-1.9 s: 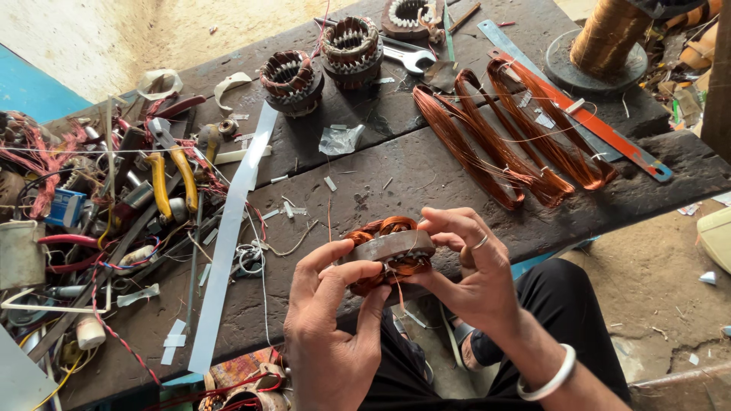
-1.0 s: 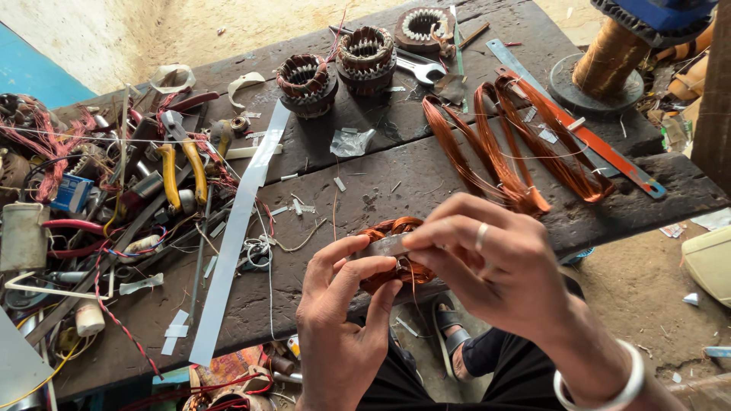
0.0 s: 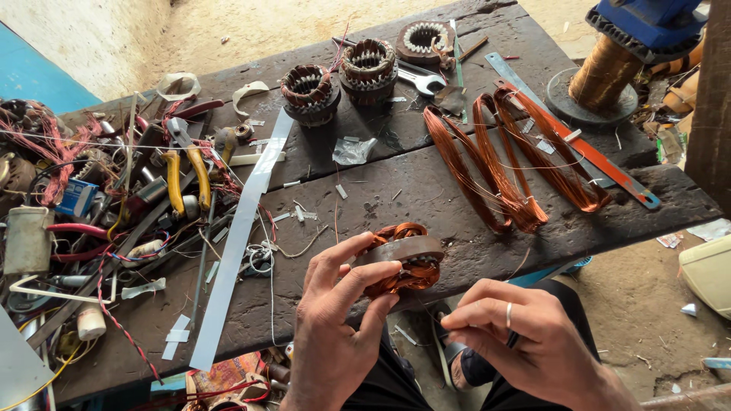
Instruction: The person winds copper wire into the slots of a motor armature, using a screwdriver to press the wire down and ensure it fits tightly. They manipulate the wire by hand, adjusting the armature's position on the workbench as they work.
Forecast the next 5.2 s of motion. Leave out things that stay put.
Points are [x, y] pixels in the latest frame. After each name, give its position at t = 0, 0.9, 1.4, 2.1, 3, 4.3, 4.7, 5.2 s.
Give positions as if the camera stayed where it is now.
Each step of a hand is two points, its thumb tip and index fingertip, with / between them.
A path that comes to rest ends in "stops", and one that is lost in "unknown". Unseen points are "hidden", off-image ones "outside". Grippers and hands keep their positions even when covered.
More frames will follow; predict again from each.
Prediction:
motor stator with bright copper windings: [402, 257] [392, 256] [395, 259] [396, 260] [389, 246] stops
left hand: [396, 300]/[396, 265] [390, 300]/[386, 290] [383, 308]/[382, 301] [380, 296]/[367, 280] [382, 288]/[368, 265] [380, 283]/[365, 259] stops
right hand: [457, 332]/[450, 321] [411, 301]/[404, 288] [465, 249]/[465, 248] [461, 276]/[464, 265] [402, 274]/[399, 254] [409, 278]/[403, 250] [414, 270]/[402, 246] [407, 276]/[406, 241]

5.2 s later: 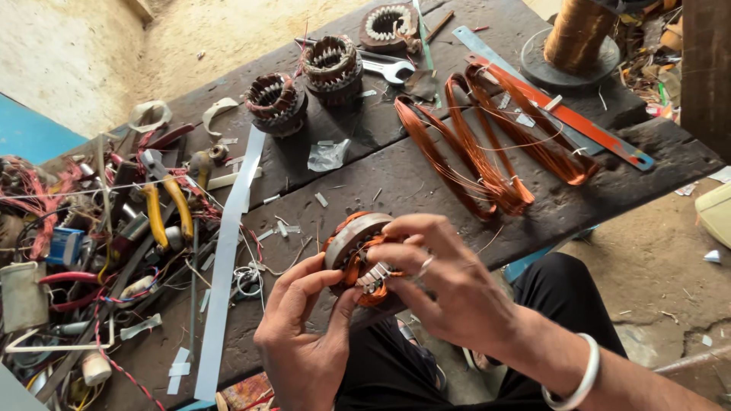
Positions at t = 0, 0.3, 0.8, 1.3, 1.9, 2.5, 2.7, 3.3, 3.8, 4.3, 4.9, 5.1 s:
motor stator with bright copper windings: [363, 253] [367, 261] [369, 263] [370, 261] [367, 261] [378, 261] [380, 257] [371, 246] [369, 245] [379, 248] [370, 279] [368, 279]
left hand: [357, 291]/[338, 269] [357, 301]/[337, 285] [361, 317]/[353, 302] [336, 299]/[318, 273] [354, 288]/[336, 243] [359, 284]/[349, 245] [358, 282]/[347, 243] [354, 264]/[341, 230] [346, 266]/[338, 234] [363, 273]/[347, 232] [353, 236]/[337, 223] [346, 252]/[352, 230]
right hand: [383, 283]/[372, 249] [391, 273]/[384, 211] [395, 248]/[377, 217] [396, 245]/[381, 217] [399, 254]/[388, 218] [565, 187]/[545, 181] [653, 208]/[626, 203] [413, 344]/[399, 307] [374, 304]/[381, 266] [378, 311]/[382, 272] [395, 325]/[379, 302] [406, 313]/[383, 295]

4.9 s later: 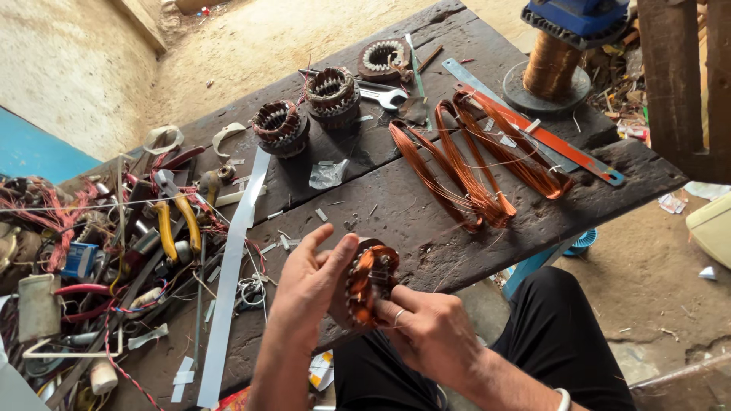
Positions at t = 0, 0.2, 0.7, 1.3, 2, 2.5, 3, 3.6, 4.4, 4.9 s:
motor stator with bright copper windings: [364, 282] [363, 281] [347, 266] [349, 277] [347, 284] [338, 285] [336, 282] [332, 278] [334, 279] [337, 286]
left hand: [349, 241]/[334, 231] [342, 254]/[348, 237] [303, 290]/[302, 243] [305, 302]/[305, 249] [309, 304]/[309, 260] [296, 291]/[303, 257] [295, 289]/[303, 257] [288, 283]/[301, 256] [288, 282]/[296, 255] [287, 275]/[301, 253]
right hand: [388, 324]/[373, 302] [398, 314]/[376, 296] [392, 310]/[394, 253] [473, 178]/[462, 143] [431, 249]/[421, 232] [411, 236]/[413, 233] [523, 122]/[523, 118] [357, 316]/[362, 301] outside/[534, 401] [418, 353]/[416, 318]

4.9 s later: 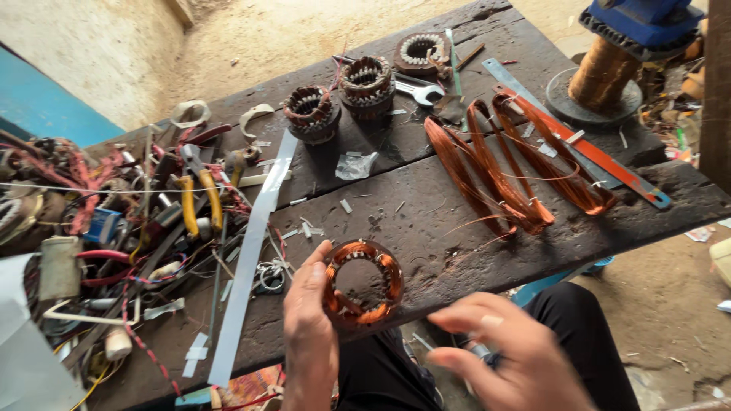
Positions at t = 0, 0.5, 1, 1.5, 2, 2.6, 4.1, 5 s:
motor stator with bright copper windings: [361, 282] [339, 279] stops
left hand: [313, 265]/[326, 244] [312, 322]/[300, 293] [393, 358]/[399, 347] [374, 351]/[390, 337] [375, 346]/[391, 332] [383, 338]/[399, 333] [388, 354]/[394, 333] [341, 337]/[340, 319]
right hand: [445, 361]/[446, 325] [435, 360]/[431, 351] [407, 325]/[407, 320] [389, 335]/[390, 334] [394, 356]/[395, 359] [401, 334]/[408, 334] [402, 338]/[390, 323] [382, 329]/[340, 307]

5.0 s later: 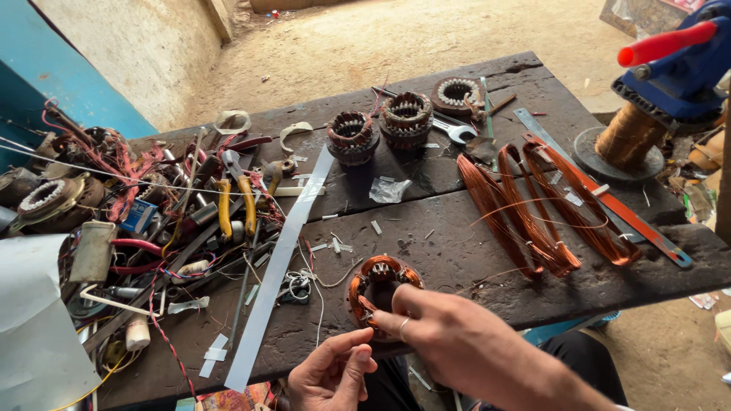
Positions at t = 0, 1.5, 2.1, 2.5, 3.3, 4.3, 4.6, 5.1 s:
left hand: [366, 349]/[365, 331] [434, 284]/[452, 268] [416, 273]/[439, 258] [417, 275]/[439, 259] [413, 269]/[428, 277] [410, 264]/[435, 259] [412, 265]/[435, 263] [393, 258]/[415, 269]
right hand: [417, 345]/[379, 317] [452, 254]/[453, 250] [449, 277]/[452, 273] [445, 288]/[447, 284] [476, 268]/[467, 267] [432, 276]/[433, 274] [433, 259]/[429, 245] [430, 300]/[412, 260]

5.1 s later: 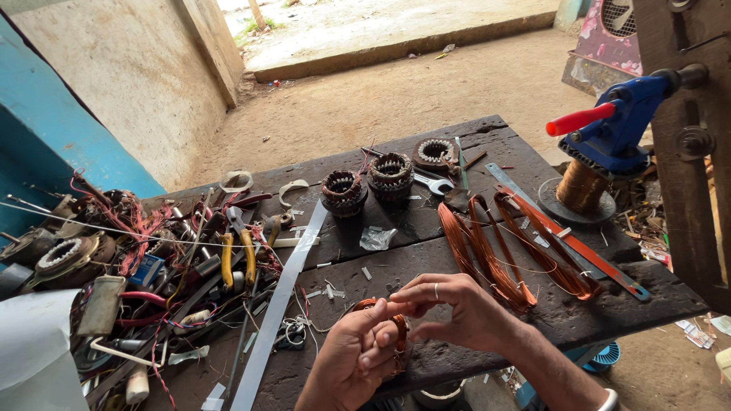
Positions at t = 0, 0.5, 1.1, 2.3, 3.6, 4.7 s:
motor stator with bright copper windings: [379, 331] [379, 331] [379, 331] [379, 331] [421, 317] [394, 310]
left hand: [376, 301]/[396, 309] [371, 303]/[399, 307] [361, 324]/[388, 322] [317, 323]/[322, 315] [408, 357]/[379, 313] [409, 355]/[388, 326]
right hand: [410, 337]/[391, 301] [406, 319]/[392, 302] [405, 317]/[393, 295] [481, 294]/[476, 277] [405, 374]/[410, 355] [396, 357]/[397, 331]

